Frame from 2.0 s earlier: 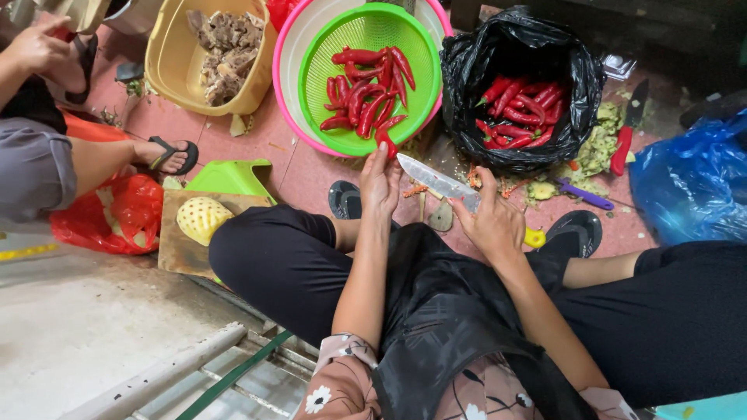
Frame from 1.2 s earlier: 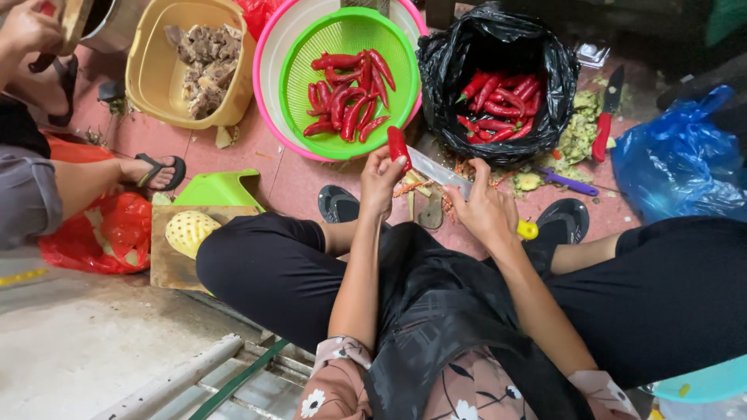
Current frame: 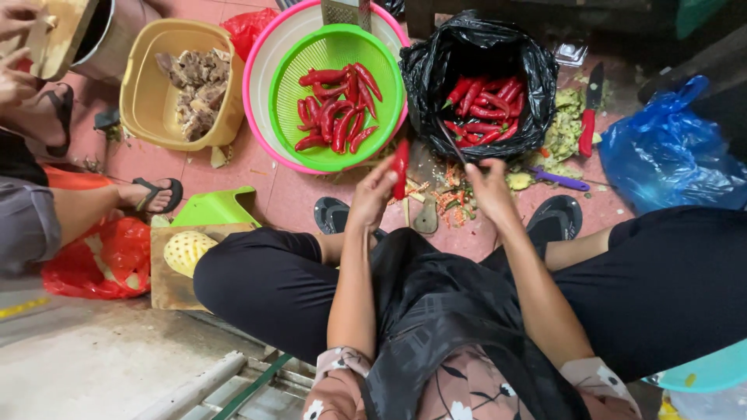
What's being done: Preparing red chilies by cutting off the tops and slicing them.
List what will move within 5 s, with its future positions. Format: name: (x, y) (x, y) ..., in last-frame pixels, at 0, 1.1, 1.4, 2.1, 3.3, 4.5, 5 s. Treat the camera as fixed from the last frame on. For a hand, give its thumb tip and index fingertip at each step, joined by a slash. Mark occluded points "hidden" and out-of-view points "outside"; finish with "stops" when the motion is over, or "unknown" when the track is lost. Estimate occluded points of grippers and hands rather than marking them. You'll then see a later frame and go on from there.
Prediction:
yellow-handled kitchen knife: (466, 165) (443, 196) (439, 185) (425, 173) (441, 199) (437, 190) (423, 179)
red chili pepper: (400, 168) (415, 162) (421, 162) (420, 155) (426, 187) (417, 186) (419, 184)
left hand: (394, 178)/(390, 159) (415, 176)/(410, 157) (420, 177)/(415, 159) (424, 177)/(421, 162) (423, 196)/(430, 202) (409, 175)/(410, 176) (401, 171)/(407, 174)
right hand: (466, 166)/(482, 164) (456, 173)/(451, 217) (444, 183)/(435, 173) (436, 185)/(433, 170) (445, 188)/(442, 202) (441, 184)/(435, 179) (431, 189)/(428, 180)

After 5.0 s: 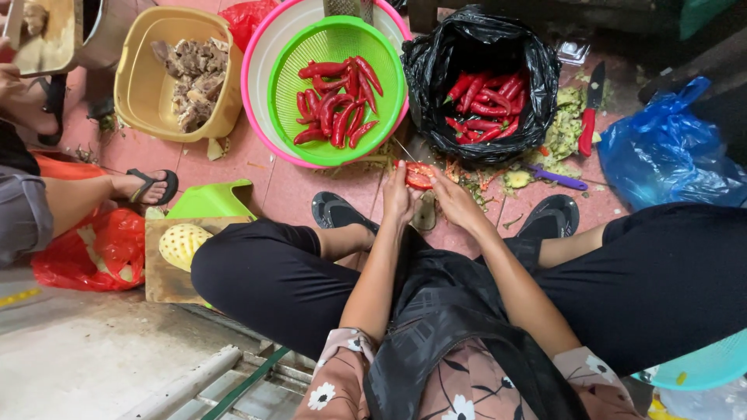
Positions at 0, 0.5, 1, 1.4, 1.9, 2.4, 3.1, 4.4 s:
yellow-handled kitchen knife: (423, 170) (417, 183) (421, 185) (448, 179) (475, 168) (445, 193) (428, 195) (459, 163)
red chili pepper: (418, 176) (413, 178) (412, 184) (420, 172) (408, 160) (383, 148) (380, 146) hidden
left hand: (400, 162)/(406, 166) (397, 166)/(401, 170) (392, 175)/(397, 175) (396, 164)/(404, 162) (387, 160)/(391, 152) (365, 155)/(365, 145) (368, 155)/(366, 146) (414, 175)/(407, 167)
right hand: (430, 180)/(427, 171) (426, 191)/(425, 172) (425, 192)/(426, 176) (452, 167)/(445, 169) (495, 140)/(475, 180) (430, 192)/(436, 183) (424, 196)/(436, 190) (463, 168)/(478, 172)

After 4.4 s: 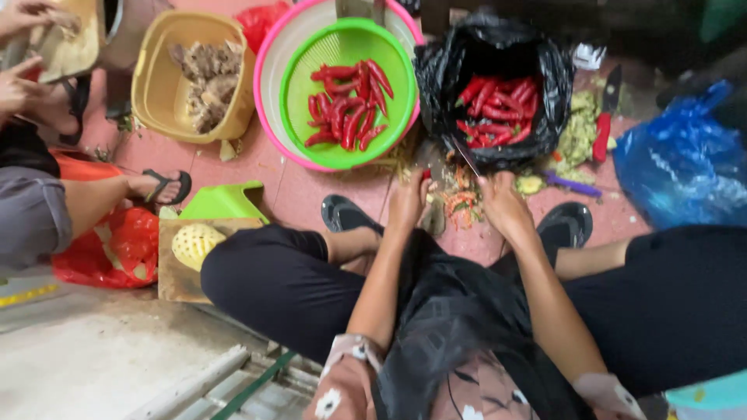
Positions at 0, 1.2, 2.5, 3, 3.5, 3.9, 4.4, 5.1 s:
yellow-handled kitchen knife: (477, 173) (569, 81) (574, 102) (551, 121) (590, 91) (593, 89) (591, 89) (551, 117)
curved red chili pepper: hidden hidden (511, 124) (511, 124) (511, 124) (511, 124) (511, 124) (470, 122)
black plastic bag of chilies: (494, 93) (494, 94) (499, 111) (500, 117) (503, 123) (505, 118) (505, 118) (500, 84)
left hand: (431, 183)/(425, 175) (463, 162)/(449, 176) (487, 181)/(481, 165) (481, 175)/(472, 174) (502, 143)/(509, 129) (494, 176)/(501, 171) (467, 164)/(469, 166) (436, 139)/(441, 137)
right hand: (482, 178)/(497, 182) (545, 96)/(557, 80) (548, 116)/(574, 79) (547, 134)/(571, 103) (573, 113)/(602, 85) (576, 107)/(604, 80) (574, 107)/(599, 81) (524, 115)/(522, 110)

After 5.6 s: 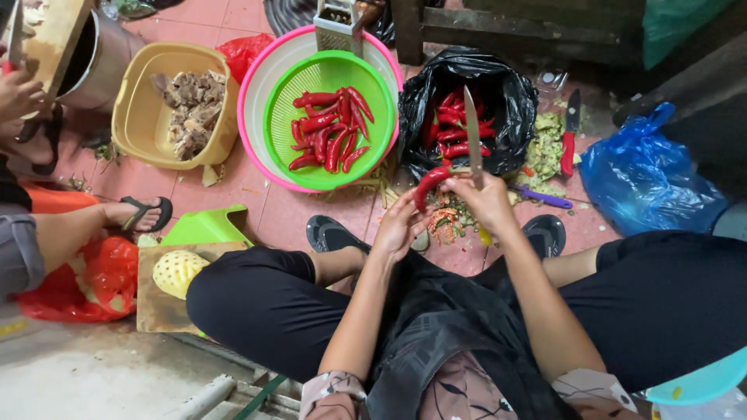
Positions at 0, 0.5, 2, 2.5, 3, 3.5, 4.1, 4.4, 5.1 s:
yellow-handled kitchen knife: (476, 166) (461, 187) (404, 191) (425, 194) (430, 190) (439, 188) (440, 164) (440, 187) (432, 213)
curved red chili pepper: (430, 182) (413, 201) (399, 202) (416, 197) (415, 195) (397, 187) (420, 185) (392, 186) (349, 176)
left hand: (415, 201)/(419, 190) (396, 216)/(402, 207) (412, 204)/(404, 193) (420, 202)/(416, 192) (423, 200)/(420, 189) (400, 188)/(399, 176) (419, 197)/(412, 197) (408, 187)/(407, 186) (354, 174)/(358, 184)
right hand: (444, 184)/(451, 178) (437, 182)/(433, 199) (417, 219)/(408, 190) (422, 204)/(422, 187) (428, 204)/(426, 185) (438, 201)/(433, 184) (432, 194)/(437, 185) (423, 195)/(424, 186) (423, 218)/(443, 187)

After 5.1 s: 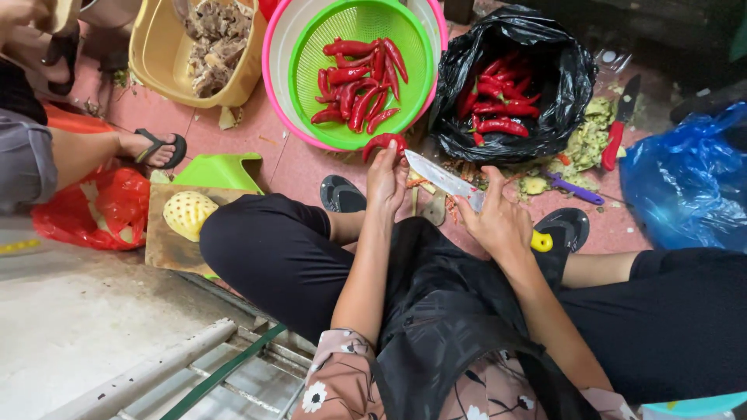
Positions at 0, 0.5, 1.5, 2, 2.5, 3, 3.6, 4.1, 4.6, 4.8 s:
yellow-handled kitchen knife: (469, 195) (473, 192) (484, 191) (475, 188) (471, 191) (467, 189) (466, 193) (475, 187) (462, 188) (466, 191)
curved red chili pepper: (385, 142) (388, 142) (422, 172) (448, 166) (445, 163) (446, 161) (451, 172) (465, 163) (451, 167) (452, 172)
left hand: (390, 142)/(392, 153) (403, 148)/(401, 149) (423, 187)/(428, 171) (451, 173)/(454, 161) (443, 169)/(446, 160) (444, 169)/(441, 161) (457, 180)/(456, 168) (467, 192)/(462, 179) (454, 183)/(458, 185) (451, 186)/(454, 185)
right hand: (459, 199)/(486, 169) (462, 197)/(487, 171) (467, 192)/(494, 170) (494, 167)/(477, 212) (492, 170)/(473, 214) (480, 177)/(457, 177) (476, 176)/(464, 179) (484, 171)/(473, 176) (469, 179)/(457, 179) (477, 176)/(461, 188)

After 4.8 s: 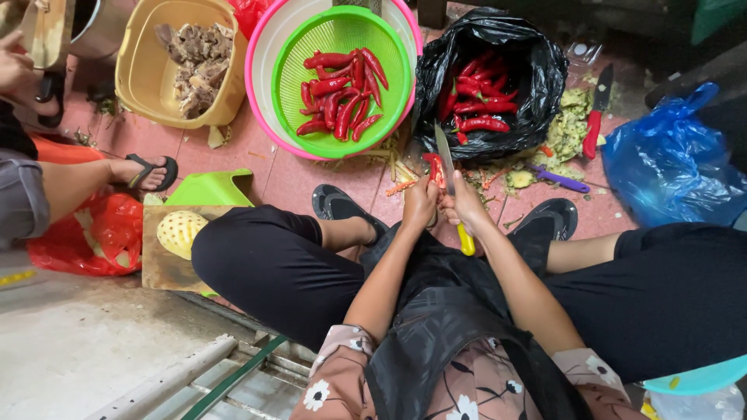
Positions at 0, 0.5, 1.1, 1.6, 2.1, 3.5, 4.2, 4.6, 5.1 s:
yellow-handled kitchen knife: (451, 187) (446, 186) (432, 175) (433, 174) (426, 173) (430, 172) (434, 159) (466, 160) (424, 174)
curved red chili pepper: (435, 169) (426, 178) (418, 166) (423, 164) (419, 166) (407, 163) (417, 168) (395, 147) (410, 153)
left hand: (436, 183)/(439, 182) (423, 162)/(428, 173) (421, 162)/(422, 162) (417, 165)/(420, 167) (402, 162)/(408, 176) (388, 159)/(398, 166) (399, 161)/(411, 166) (369, 143)/(385, 140) (382, 147)/(402, 134)
right hand: (459, 171)/(446, 184) (452, 173)/(447, 194) (442, 186)/(434, 164) (445, 184)/(438, 159) (435, 182)/(432, 157) (433, 179)/(430, 151) (441, 168)/(438, 151) (473, 154)/(461, 148) (427, 187)/(425, 161)

